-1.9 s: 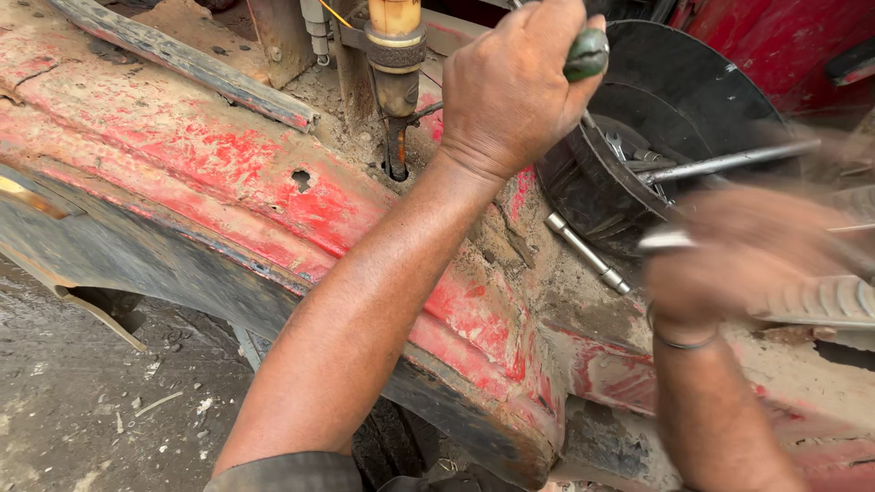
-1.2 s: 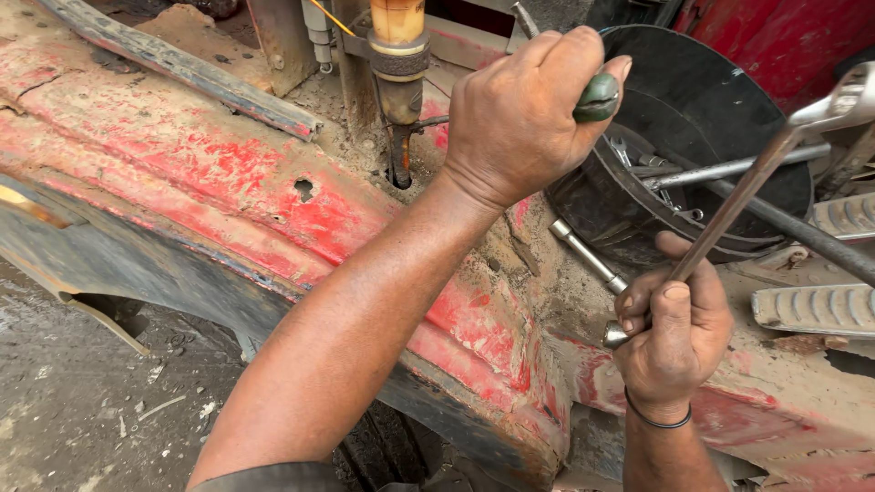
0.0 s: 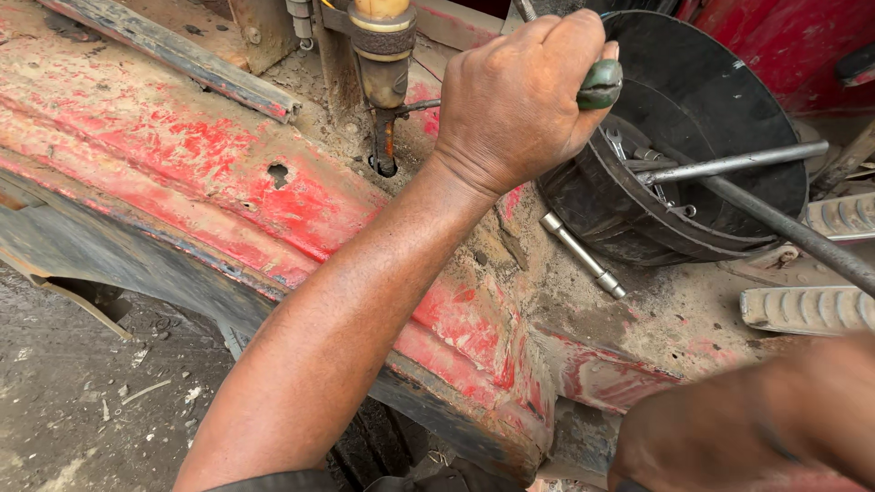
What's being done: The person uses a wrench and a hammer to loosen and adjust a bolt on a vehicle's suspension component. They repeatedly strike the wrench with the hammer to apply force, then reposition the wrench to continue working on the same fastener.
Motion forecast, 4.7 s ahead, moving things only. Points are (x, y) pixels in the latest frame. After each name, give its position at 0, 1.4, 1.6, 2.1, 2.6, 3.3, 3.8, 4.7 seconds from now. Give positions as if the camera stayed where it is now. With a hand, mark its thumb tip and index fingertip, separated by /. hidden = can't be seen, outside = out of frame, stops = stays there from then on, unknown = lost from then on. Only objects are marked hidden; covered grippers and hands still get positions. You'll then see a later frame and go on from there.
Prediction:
green-handled screwdriver: (599, 85) (604, 99) (599, 79) (570, 66) (583, 76) (576, 72) (570, 67) (566, 51)
long steel swivel socket wrench: hidden (728, 206) (702, 165) (703, 232) (624, 116) (698, 203) (781, 302) (604, 108)
left hand: (611, 57)/(577, 55) (630, 69)/(587, 67) (624, 47)/(580, 49) (600, 33)/(551, 44) (603, 65)/(569, 45) (591, 54)/(558, 46) (584, 48)/(550, 40) (584, 36)/(544, 26)
right hand: (850, 320)/(836, 322) (662, 273)/(680, 223) (665, 265)/(696, 208) (678, 245)/(739, 202) (614, 230)/(633, 184) (767, 307)/(840, 271) (699, 265)/(755, 216) (660, 218)/(694, 165)

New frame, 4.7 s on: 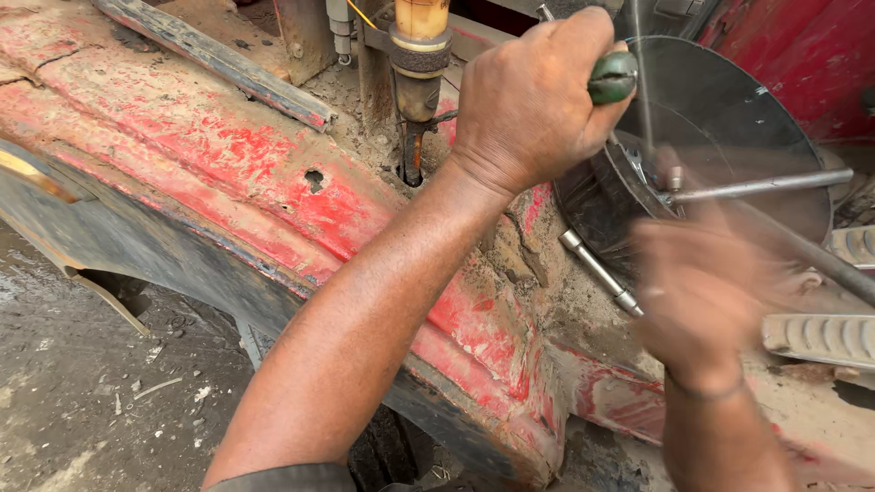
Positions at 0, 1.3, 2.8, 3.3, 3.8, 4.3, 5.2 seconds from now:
green-handled screwdriver: (611, 79) (622, 85) (614, 62) (622, 70) (618, 53) (613, 96) (604, 161)
long steel swivel socket wrench: (647, 137) (684, 120) (703, 289) (719, 113) (823, 303) (660, 280) (540, 264)
left hand: (631, 65)/(590, 54) (640, 77)/(604, 53) (631, 62)/(596, 36) (628, 69)/(599, 36) (632, 61)/(606, 8) (633, 97)/(604, 75) (649, 179)/(606, 123)
right hand: (699, 250)/(739, 200) (714, 234)/(756, 182) (730, 249)/(790, 191) (735, 230)/(782, 175) (828, 244)/outside (833, 338)/outside (532, 296)/(551, 264)

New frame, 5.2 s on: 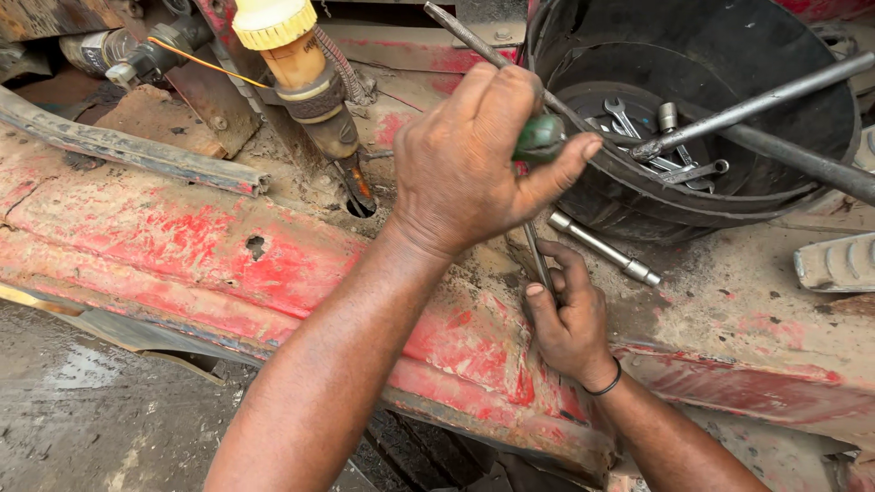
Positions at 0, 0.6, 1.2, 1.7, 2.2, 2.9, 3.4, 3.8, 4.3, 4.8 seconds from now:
green-handled screwdriver: (539, 138) (504, 26) (511, 40) (535, 33) (499, 51) (443, 27) (447, 21) (450, 16) (454, 10) (427, 3)
long steel swivel socket wrench: (533, 246) (512, 224) (518, 225) (534, 224) (497, 237) (517, 235) (545, 77) (550, 66) (665, 7) outside
left hand: (593, 144)/(527, 98) (534, 8)/(497, 11) (547, 14)/(510, 15) outside/(520, 33) (534, 17)/(501, 34) (495, 2)/(440, 43) unknown
right hand: (532, 281)/(545, 244) (518, 290)/(531, 244) (526, 294)/(539, 247) (536, 288)/(553, 245) (519, 312)/(528, 263) (537, 301)/(539, 253) (614, 137)/(621, 92) (669, 115)/(669, 81) (712, 84)/(718, 27) outside

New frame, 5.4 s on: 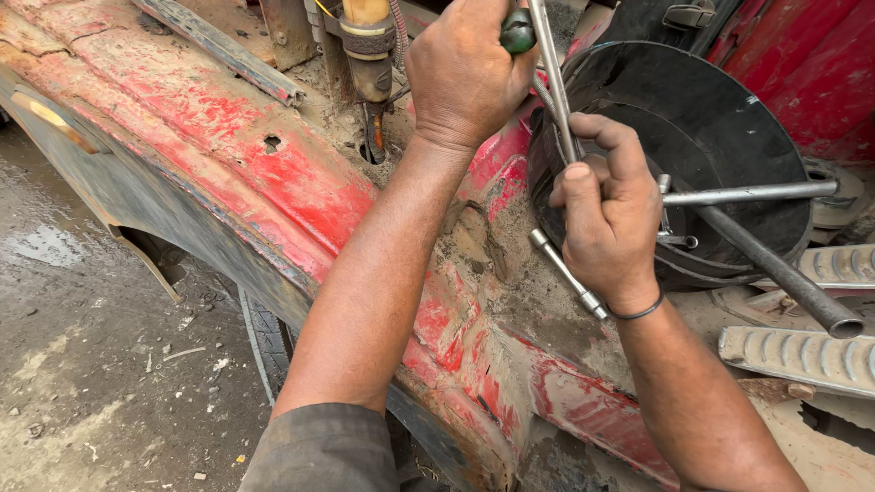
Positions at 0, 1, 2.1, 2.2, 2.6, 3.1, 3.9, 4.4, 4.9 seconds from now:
green-handled screwdriver: (517, 31) (502, 14) (566, 80) (537, 61) (527, 55) (524, 40) (520, 40) (521, 34) (505, 42)
long steel swivel socket wrench: (552, 75) (748, 118) (777, 131) (725, 121) (672, 122) (695, 90) (585, 85) (758, 115) (792, 153)
left hand: (534, 20)/(514, 8) (523, 11)/(503, 2) (576, 51)/(547, 58) (555, 34)/(525, 47) (553, 20)/(523, 25) (548, 30)/(519, 27) (538, 36)/(514, 24) (536, 37)/(506, 27) (536, 41)/(508, 46)
right hand: (600, 176)/(605, 147) (717, 145)/(735, 90) (729, 191)/(706, 165) (693, 191)/(669, 170) (655, 202)/(631, 176) (686, 188)/(677, 165) (644, 120)/(637, 116) (728, 98)/(704, 103) (825, 101)/(762, 118)

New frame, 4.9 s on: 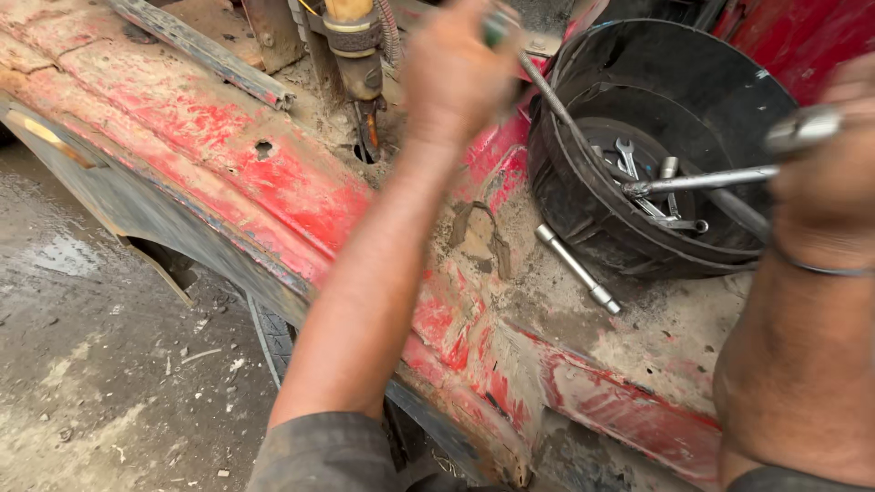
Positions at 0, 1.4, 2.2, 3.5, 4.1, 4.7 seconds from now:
green-handled screwdriver: (498, 27) (522, 54) (517, 49) (509, 34) stops
long steel swivel socket wrench: (807, 130) (714, 88) (630, 94) (725, 167) (783, 119) (605, 71)
left hand: (530, 25)/(501, 32) (565, 43)/(524, 38) (550, 37)/(511, 28) (520, 27)/(498, 3) stops
right hand: (842, 72)/(774, 94) (711, 124)/(667, 154) (639, 148)/(618, 177) (743, 120)/(712, 147) (753, 104)/(720, 139) (635, 124)/(641, 154)

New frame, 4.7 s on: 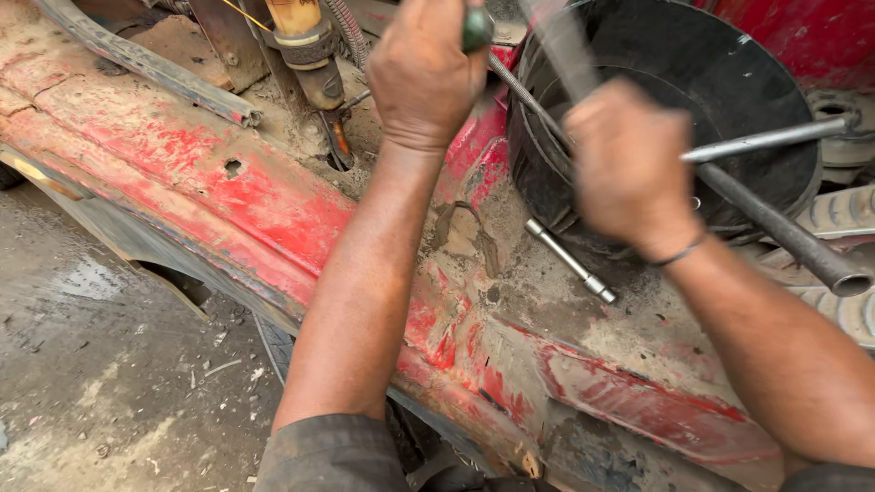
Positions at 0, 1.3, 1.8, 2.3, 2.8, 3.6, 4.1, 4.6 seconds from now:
green-handled screwdriver: (474, 30) (474, 43) (481, 34) (464, 24) (460, 19) (456, 21) (467, 39) hidden
long steel swivel socket wrench: (567, 55) (696, 50) (602, 61) (651, 97) (527, 62) (755, 80) (752, 32) (686, 163)
left hand: (478, 18)/(456, 2) (494, 14)/(468, 15) (502, 19)/(465, 16) (496, 16)/(456, 18) (480, 10)/(447, 3) (480, 6)/(449, 12) (482, 17)/(457, 10) unknown
right hand: (602, 106)/(614, 136) (661, 118)/(635, 140) (586, 139)/(580, 150) (593, 116)/(591, 121) (581, 100)/(592, 108) (795, 78)/(744, 107) (739, 86)/(697, 115) (674, 123)/(667, 169)

